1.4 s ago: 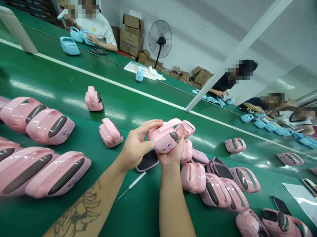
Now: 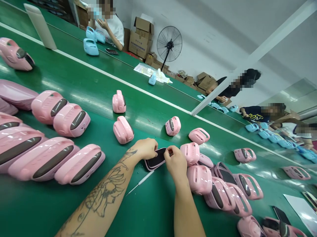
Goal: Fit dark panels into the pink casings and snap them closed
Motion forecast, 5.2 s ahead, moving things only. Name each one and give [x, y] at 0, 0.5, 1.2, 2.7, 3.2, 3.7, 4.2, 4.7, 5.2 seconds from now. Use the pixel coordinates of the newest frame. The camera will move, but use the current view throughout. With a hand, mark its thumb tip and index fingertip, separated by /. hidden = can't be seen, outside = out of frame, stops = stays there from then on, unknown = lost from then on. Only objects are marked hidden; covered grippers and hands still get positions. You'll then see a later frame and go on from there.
pink casing with handle: [199, 136] [199, 136] [213, 137] [164, 133] [173, 129] [168, 132] stops
dark panel with pink rim: [157, 158] [174, 147] [189, 151] hidden hidden [168, 139] [169, 140] [168, 139] [170, 138]
left hand: [154, 156]/[155, 155] [172, 132]/[172, 138] [215, 140]/[214, 135] [147, 112]/[148, 110] [167, 140]/[164, 116] [171, 130]/[166, 126] [173, 134]/[166, 126] [174, 135]/[168, 126] [175, 141]/[163, 124]
right hand: [166, 150]/[166, 152] [183, 143]/[171, 143] [195, 144]/[184, 139] [173, 132]/[159, 127] [184, 130]/[159, 128] [153, 151]/[173, 124] [157, 152]/[175, 125] [154, 153]/[176, 125] [157, 153]/[178, 127]

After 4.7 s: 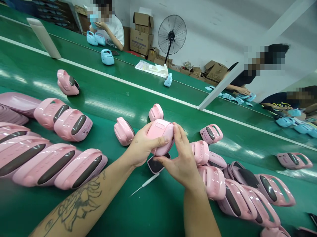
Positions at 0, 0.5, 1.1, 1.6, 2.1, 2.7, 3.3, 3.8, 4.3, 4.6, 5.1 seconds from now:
pink casing with handle: [160, 137] [159, 138] [157, 141] [160, 139] [160, 135] [153, 132] [152, 133] [158, 136] [162, 137] [154, 137] [163, 129]
dark panel with pink rim: [168, 140] [169, 139] [169, 141] [168, 143] [168, 139] [160, 137] hidden hidden hidden hidden hidden
left hand: [173, 137]/[168, 126] [175, 143]/[162, 124] [177, 144]/[166, 124] [175, 139]/[167, 127] [166, 136]/[162, 121] [160, 132]/[154, 117] [141, 112]/[154, 124] [126, 116]/[149, 128] [127, 117]/[152, 129] [138, 121]/[148, 125] [148, 120]/[158, 119]
right hand: [154, 156]/[175, 124] [156, 156]/[177, 127] [159, 158]/[179, 130] [155, 159]/[176, 127] [153, 160]/[181, 123] [154, 155]/[175, 128] [159, 149]/[164, 128] [182, 148]/[167, 130] [185, 147]/[169, 132] [195, 135]/[166, 129] [178, 126]/[170, 122]

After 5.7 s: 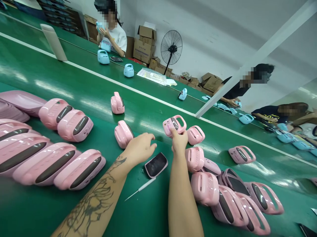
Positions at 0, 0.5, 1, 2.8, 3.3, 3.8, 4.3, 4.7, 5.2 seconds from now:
pink casing with handle: [174, 126] [215, 145] stops
pink casing with handle: [195, 135] [195, 135] [195, 135] [195, 135] [252, 132] [190, 93] [156, 130] [163, 132] [160, 132]
dark panel with pink rim: [156, 165] [155, 166] [159, 165] [202, 138] [173, 138] [218, 152] [173, 140] [182, 136] [177, 139]
left hand: [154, 144]/[155, 139] [154, 158]/[157, 156] [151, 161]/[154, 160] [226, 128]/[211, 117] [234, 142]/[226, 131] [193, 89]/[180, 75] [157, 126]/[158, 111] [163, 127]/[160, 117] [166, 146]/[160, 118]
right hand: [171, 126]/[176, 126] [163, 152]/[165, 151] [166, 158]/[164, 157] outside outside [208, 141]/[185, 128] [176, 138]/[170, 127] [173, 136]/[168, 128] [178, 137]/[163, 133]

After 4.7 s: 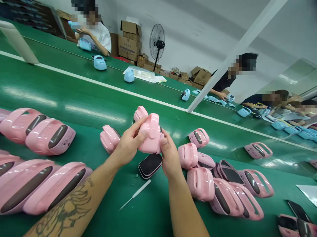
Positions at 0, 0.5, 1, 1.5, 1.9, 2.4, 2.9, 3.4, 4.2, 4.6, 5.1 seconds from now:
pink casing with handle: [150, 134] [149, 133] [148, 144] [148, 145] [149, 146] [149, 146] [150, 145] [149, 145] [149, 148] [149, 147] [151, 149]
dark panel with pink rim: [161, 142] [158, 145] [155, 150] [153, 151] [153, 153] [151, 153] [152, 151] [151, 151] [151, 158] [151, 155] [153, 159]
left hand: [149, 129]/[148, 117] [156, 148]/[148, 119] [153, 137]/[156, 134] [154, 137]/[156, 132] [156, 141]/[158, 134] [155, 142]/[155, 134] [157, 140]/[156, 134] [158, 153]/[158, 132] [159, 155]/[153, 133] [156, 152]/[154, 132] [159, 153]/[155, 134]
right hand: [162, 137]/[158, 128] [167, 138]/[153, 134] [140, 168]/[157, 129] [142, 170]/[156, 131] [144, 167]/[155, 132] [141, 170]/[155, 132] [140, 168]/[155, 132] [140, 173]/[156, 136] [142, 175]/[153, 140] [134, 179]/[157, 134] [142, 175]/[157, 136]

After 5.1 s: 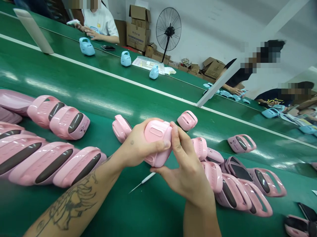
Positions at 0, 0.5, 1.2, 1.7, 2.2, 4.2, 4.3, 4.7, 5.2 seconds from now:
pink casing with handle: [158, 141] [157, 137] [162, 129] [157, 135] [159, 137] [150, 144] [149, 157] [127, 179] [129, 177]
left hand: [173, 143]/[166, 124] [169, 130]/[166, 124] [144, 109]/[160, 111] [127, 110]/[148, 123] [128, 117]/[150, 123] [129, 127]/[138, 136] [119, 139]/[134, 140] [120, 198]/[122, 160] [80, 208]/[88, 175]
right hand: [153, 162]/[172, 125] [149, 159]/[170, 120] [162, 140]/[173, 118] [188, 140]/[168, 124] [188, 144]/[165, 127] [152, 159]/[166, 126] [152, 173]/[164, 135] [124, 198]/[125, 168] [128, 191]/[130, 165]

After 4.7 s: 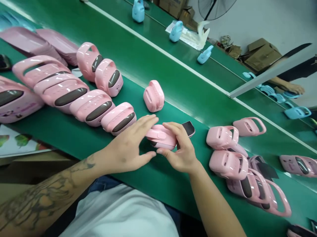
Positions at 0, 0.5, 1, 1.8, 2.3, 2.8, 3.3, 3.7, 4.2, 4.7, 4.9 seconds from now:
pink casing with handle: [161, 136] [159, 136] [158, 137] [161, 136] [160, 138] [160, 133] [163, 133] [159, 128] [153, 134] [156, 137] [157, 137]
thin white screwdriver: [161, 149] [161, 149] [161, 149] [161, 149] [161, 149] [161, 149] [161, 149] [161, 149] [180, 148] [176, 148] hidden
left hand: [150, 151]/[158, 119] [133, 141]/[136, 119] [148, 141]/[145, 128] [161, 149]/[161, 118] [163, 148]/[164, 127] [160, 143]/[163, 122] [160, 140]/[166, 123] [162, 136]/[157, 119] [155, 145]/[156, 124] [160, 149]/[159, 127] [160, 149]/[159, 127]
right hand: [156, 150]/[163, 125] [157, 148]/[163, 127] [157, 149]/[160, 127] [158, 144]/[164, 122] [158, 150]/[160, 123] [162, 144]/[165, 121] [166, 144]/[173, 125] [182, 144]/[184, 127] [186, 156]/[179, 148] [179, 149]/[165, 141] [178, 148]/[166, 141]

